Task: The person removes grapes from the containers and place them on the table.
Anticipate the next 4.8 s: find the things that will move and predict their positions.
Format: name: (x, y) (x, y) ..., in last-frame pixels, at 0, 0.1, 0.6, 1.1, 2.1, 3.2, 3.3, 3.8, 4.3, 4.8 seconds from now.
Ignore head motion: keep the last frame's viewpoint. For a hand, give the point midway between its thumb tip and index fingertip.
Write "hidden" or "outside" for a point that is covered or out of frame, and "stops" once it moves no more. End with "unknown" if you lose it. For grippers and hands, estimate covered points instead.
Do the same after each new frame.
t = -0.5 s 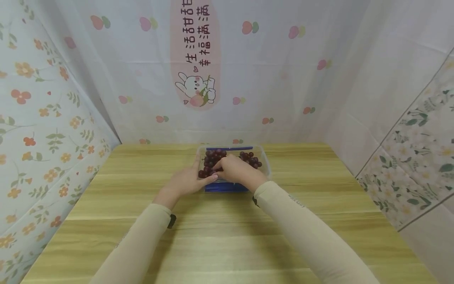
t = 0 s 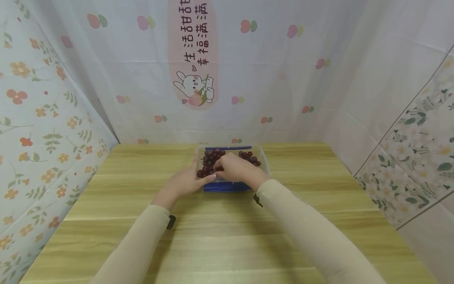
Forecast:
red grape bunch: (210, 170) (210, 170) (217, 167) (227, 156) (282, 146) (277, 162) stops
right hand: (216, 174) (217, 173) (219, 160) (232, 145) (286, 137) (286, 156) (286, 156) (281, 154) (267, 147) (248, 157)

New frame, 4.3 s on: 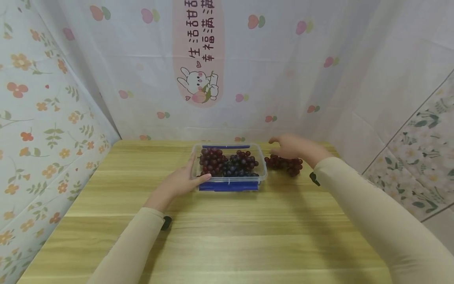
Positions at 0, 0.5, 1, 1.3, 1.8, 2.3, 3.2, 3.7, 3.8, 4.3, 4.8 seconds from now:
black grape bunch: (236, 170) (236, 170) (236, 170) (236, 170) (236, 170) (236, 170) (236, 170) (229, 169) stops
right hand: (271, 147) (252, 157) (245, 168) (240, 174) (240, 176) (241, 172) (243, 171) (243, 171) (243, 172) (248, 168) (248, 163)

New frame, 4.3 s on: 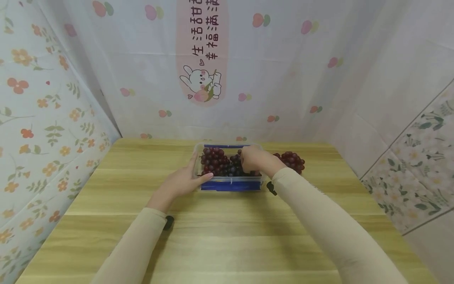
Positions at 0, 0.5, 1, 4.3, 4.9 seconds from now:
black grape bunch: (239, 167) (243, 166) (247, 162) hidden (329, 169)
right hand: (250, 168) (251, 163) (256, 149) unknown

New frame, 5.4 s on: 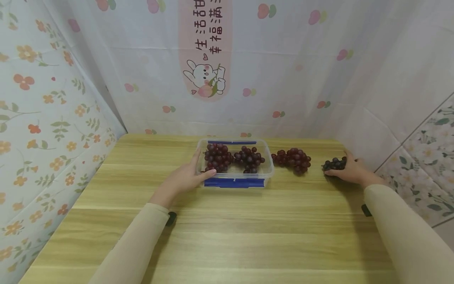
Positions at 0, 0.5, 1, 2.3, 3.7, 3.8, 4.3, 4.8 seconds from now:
right hand: (340, 160) (339, 158) (340, 160) (334, 147) (265, 137) (260, 140) (249, 152) (248, 162)

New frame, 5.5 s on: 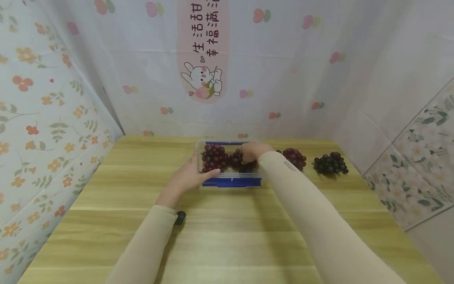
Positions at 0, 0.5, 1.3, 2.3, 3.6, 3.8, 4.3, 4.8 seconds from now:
purple grape bunch: (243, 160) (243, 160) (244, 159) (246, 149) (299, 162) (303, 171) (296, 185) (298, 189)
right hand: (246, 162) (245, 161) (244, 160) (253, 146) (311, 164) (314, 171) (307, 185) (307, 189)

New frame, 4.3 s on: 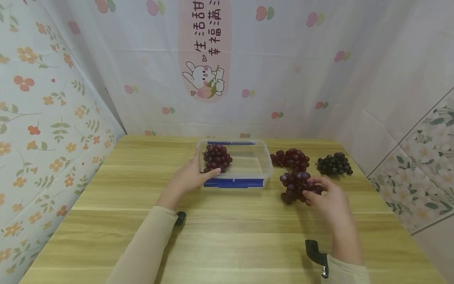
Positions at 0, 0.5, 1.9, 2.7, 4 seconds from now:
right hand: (310, 187) (310, 190) (304, 185) (297, 186) (272, 162)

